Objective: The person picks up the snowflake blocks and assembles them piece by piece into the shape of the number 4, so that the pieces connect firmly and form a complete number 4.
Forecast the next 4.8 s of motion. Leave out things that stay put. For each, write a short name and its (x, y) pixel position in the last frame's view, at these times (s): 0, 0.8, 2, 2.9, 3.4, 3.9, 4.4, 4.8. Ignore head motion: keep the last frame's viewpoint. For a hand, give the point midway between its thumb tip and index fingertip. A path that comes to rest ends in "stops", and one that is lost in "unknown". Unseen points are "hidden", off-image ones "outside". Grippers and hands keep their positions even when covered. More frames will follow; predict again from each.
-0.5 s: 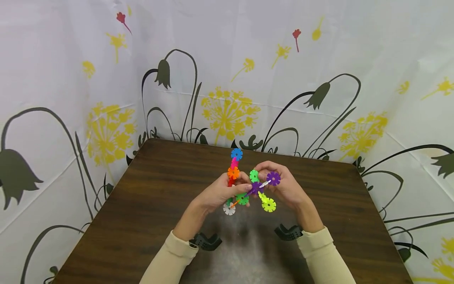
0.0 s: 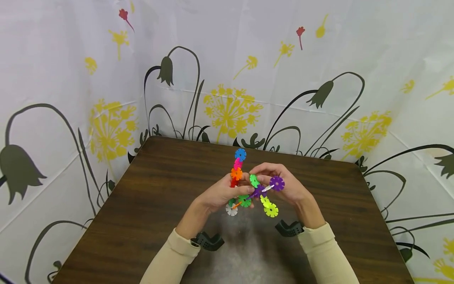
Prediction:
multicolored snowflake block assembly: (251, 192) (250, 190) (235, 184) (241, 181) (251, 185) (249, 186) stops
green snowflake block: (254, 181) (253, 177) (241, 175) (247, 172) (257, 177) (256, 180) (256, 177) (257, 181)
dark blue snowflake block: hidden hidden (311, 205) (295, 180) (263, 167) (255, 169) (255, 168) (256, 173)
left hand: (245, 188) (244, 185) (228, 180) (235, 177) (244, 182) (244, 182) (244, 181) (245, 185)
right hand: (245, 176) (247, 181) (303, 202) (289, 180) (257, 165) (249, 168) (246, 174) (247, 182)

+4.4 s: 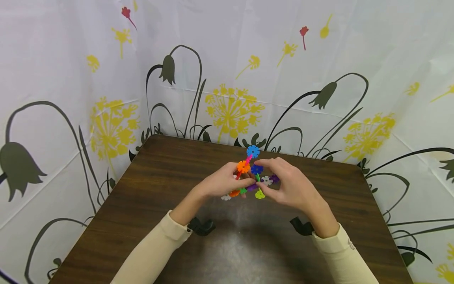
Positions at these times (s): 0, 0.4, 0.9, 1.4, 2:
green snowflake block: (258, 178) (259, 182) (260, 182) (256, 183) (252, 187)
dark blue snowflake block: (257, 169) (258, 175) (259, 174) (255, 175) (253, 180)
left hand: (246, 182) (247, 186) (247, 182) (240, 172) (240, 174)
right hand: (247, 175) (249, 183) (253, 177) (262, 189) (257, 192)

